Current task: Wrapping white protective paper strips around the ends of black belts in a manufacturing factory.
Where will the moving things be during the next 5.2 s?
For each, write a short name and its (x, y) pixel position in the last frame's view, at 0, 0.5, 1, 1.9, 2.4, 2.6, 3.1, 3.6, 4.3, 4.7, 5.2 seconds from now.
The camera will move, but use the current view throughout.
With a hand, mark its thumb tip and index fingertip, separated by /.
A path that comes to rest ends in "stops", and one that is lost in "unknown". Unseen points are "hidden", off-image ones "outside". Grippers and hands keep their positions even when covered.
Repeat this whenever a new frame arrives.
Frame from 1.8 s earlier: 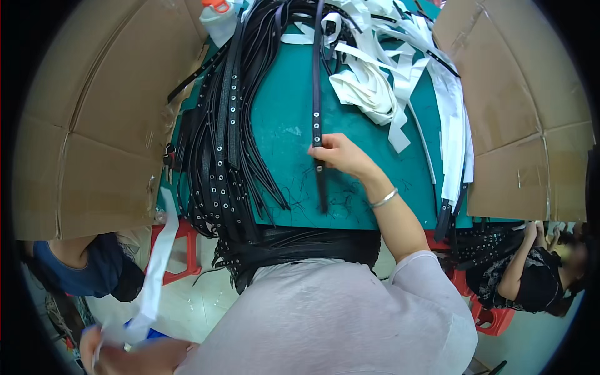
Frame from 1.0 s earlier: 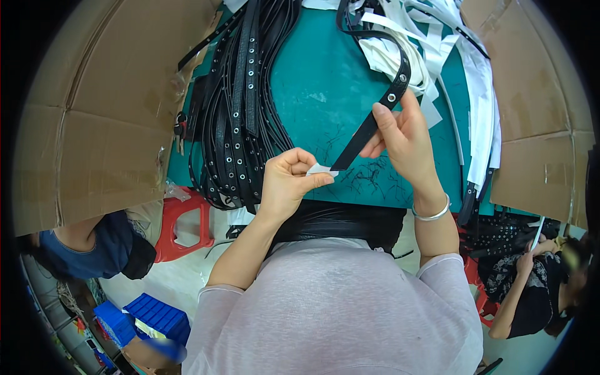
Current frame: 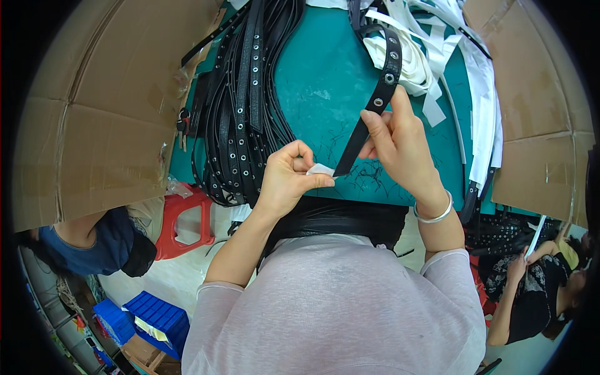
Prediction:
black belt with metal eyelets: (393, 61) (373, 62) (357, 82) (353, 93) (318, 103) (304, 110) (316, 111) (312, 118) (334, 106) (348, 67) (333, 42)
white paper sleeve: (319, 172) (315, 186) (289, 199) (261, 215) (251, 233) (225, 256) (243, 247) (253, 218) (261, 218) (258, 186) (246, 182)
left hand: (328, 177)/(308, 167) (324, 169)/(324, 166) (264, 138)/(277, 135) (287, 200)/(276, 215) (281, 198)/(275, 214) (246, 226)/(240, 237) (280, 221)/(275, 218) (285, 189)/(298, 172) (288, 199)/(288, 207) (305, 149)/(303, 172) (307, 120)/(290, 147)
right hand: (362, 113)/(373, 107) (343, 120)/(350, 113) (309, 160)/(305, 151) (314, 115)/(296, 121) (290, 140)/(266, 149) (280, 128)/(250, 138) (299, 124)/(281, 128) (276, 151)/(265, 161) (313, 116)/(300, 123) (366, 24)/(336, 24) (313, 59)/(294, 78)

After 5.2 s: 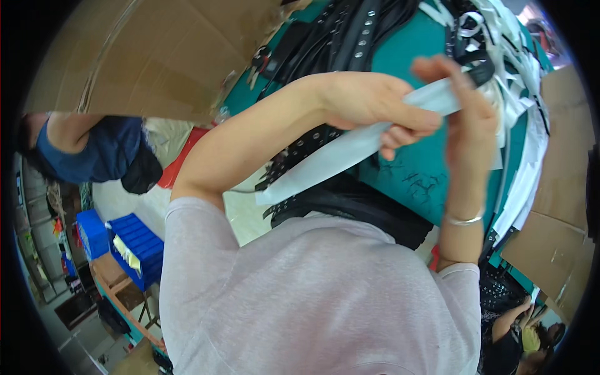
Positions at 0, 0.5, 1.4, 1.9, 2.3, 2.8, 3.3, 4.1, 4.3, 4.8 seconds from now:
black belt with metal eyelets: (480, 73) (413, 104) (426, 120) (436, 111) (451, 83) (550, 172) hidden hidden hidden hidden
white paper sleeve: (352, 148) (332, 172) (332, 177) (357, 166) (474, 87) (551, 172) (542, 179) hidden hidden hidden
black belt with metal eyelets: hidden hidden hidden hidden hidden hidden hidden hidden (372, 73) (417, 88)
white paper sleeve: hidden hidden hidden hidden hidden (508, 126) (471, 121) (325, 163) (326, 178) (342, 177)
left hand: (441, 123)/(408, 136) (389, 151)/(361, 160) (383, 162)/(361, 170) (407, 138)/(401, 152) (512, 21)/(503, 22) (498, 87)/(507, 72) (421, 98)/(437, 93) (337, 136)/(343, 131) (345, 151)/(347, 145) (368, 151)/(371, 148)
right hand: (460, 75)/(430, 77) (417, 103)/(398, 98) (463, 95)/(452, 88) (419, 121)/(406, 124) (353, 159)/(337, 149) (570, 146)/(572, 150) (488, 104)/(472, 92) (354, 158)/(356, 156) (373, 110)/(380, 106) (400, 144)/(400, 142)

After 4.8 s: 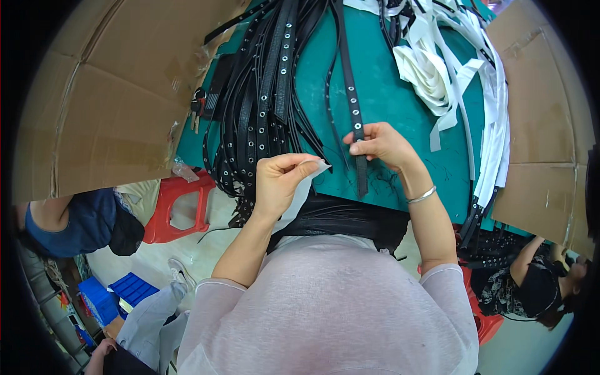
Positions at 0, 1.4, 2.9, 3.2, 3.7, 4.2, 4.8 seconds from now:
black belt with metal eyelets: (350, 84) (374, 86) (315, 92) (322, 94) (312, 95) (343, 100) (341, 104)
white paper sleeve: (298, 195) (311, 194) (254, 215) (258, 221) (268, 222) (271, 224) (280, 206)
left hand: (313, 164)/(316, 160) (322, 155)/(335, 167) (287, 191)/(276, 193) (294, 186)/(282, 189) (305, 188)/(293, 190) (300, 198)/(291, 201) (305, 190)/(294, 190)
right hand: (347, 145)/(348, 143) (351, 124)/(349, 126) (291, 134)/(285, 132) (309, 120)/(305, 125) (310, 129)/(298, 134) (322, 125)/(320, 124) (308, 144)/(305, 139)

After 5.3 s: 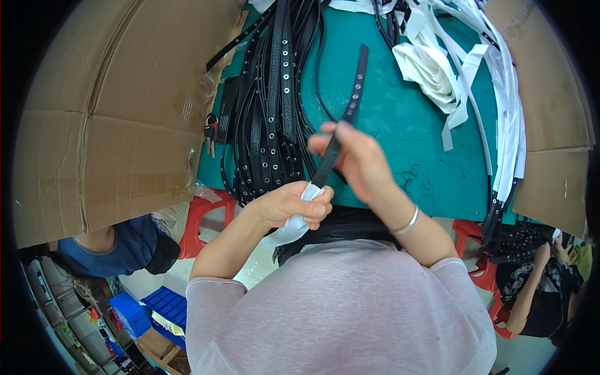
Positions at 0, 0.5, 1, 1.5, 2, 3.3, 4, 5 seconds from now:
black belt with metal eyelets: (348, 117) (349, 132) (344, 146) (354, 132) (378, 69) hidden hidden hidden
white paper sleeve: (293, 227) (295, 227) (299, 227) (313, 222) (414, 67) (515, 120) hidden hidden
black belt with metal eyelets: hidden hidden hidden hidden hidden (348, 60) (402, 92) (365, 97)
white paper sleeve: hidden hidden hidden hidden hidden (179, 286) (320, 220) (323, 211)
left hand: (324, 210)/(312, 205) (323, 215)/(312, 208) (332, 211)/(319, 202) (345, 170)/(334, 182) outside (98, 359)/(90, 347) (357, 186)/(353, 182) (344, 165)/(345, 151)
right hand: (337, 129)/(322, 128) (357, 111)/(349, 103) (344, 132)/(337, 125) (343, 144)/(321, 146) (428, 181)/(411, 171) (384, 107)/(384, 111) (392, 130)/(383, 129) (355, 158)/(353, 160)

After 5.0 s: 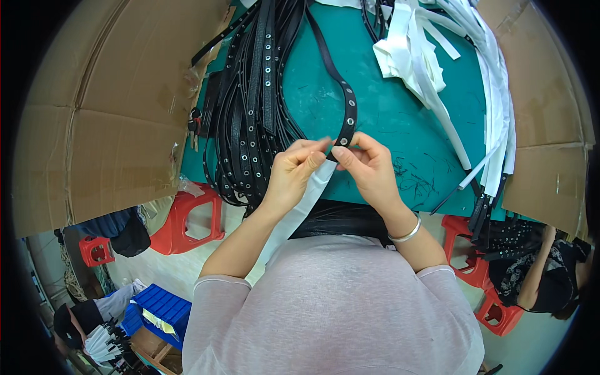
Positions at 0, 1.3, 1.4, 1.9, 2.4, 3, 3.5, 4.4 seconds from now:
black belt with metal eyelets: (345, 89) (296, 95) (297, 96) (320, 96) (328, 94) (319, 98) (332, 103) (340, 104)
white paper sleeve: (302, 204) (263, 233) (261, 231) (282, 203) (273, 217) (273, 220) (267, 217) (267, 220)
left hand: (324, 158)/(325, 144) (283, 182)/(294, 194) (279, 177)/(302, 181) (282, 118)/(319, 128) (295, 197)/(296, 206) (294, 202)/(294, 210) (290, 208)/(288, 214) (306, 208)/(299, 206)
right hand: (334, 150)/(333, 152) (287, 117)/(283, 122) (289, 112)/(285, 115) (299, 154)/(293, 145) (308, 115)/(300, 116) (312, 117)/(301, 115) (311, 122)/(306, 115) (319, 126)/(310, 116)

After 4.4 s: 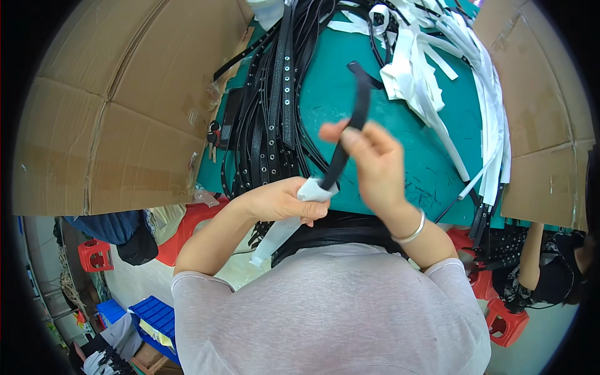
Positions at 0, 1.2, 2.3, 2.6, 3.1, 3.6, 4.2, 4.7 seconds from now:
black belt with metal eyelets: (357, 120) (373, 91) (351, 92) (230, 27) (315, 24) (324, 57) (419, 65) hidden
white paper sleeve: (289, 223) (288, 219) (275, 211) (245, 196) (265, 200) (273, 186) (404, 65) (493, 121)
left hand: (326, 211)/(318, 212) (319, 206)/(310, 211) (310, 215)/(301, 206) (233, 200)/(258, 193) (282, 193)/(289, 188) (312, 116)/(317, 132) outside (399, 57)/(394, 46)
right hand: (340, 139)/(332, 130) (371, 78)/(348, 91) outside (166, 62)/(181, 67) (271, 77)/(257, 63) (298, 93)/(280, 98) (465, 166)/(449, 163) (441, 95)/(451, 88)

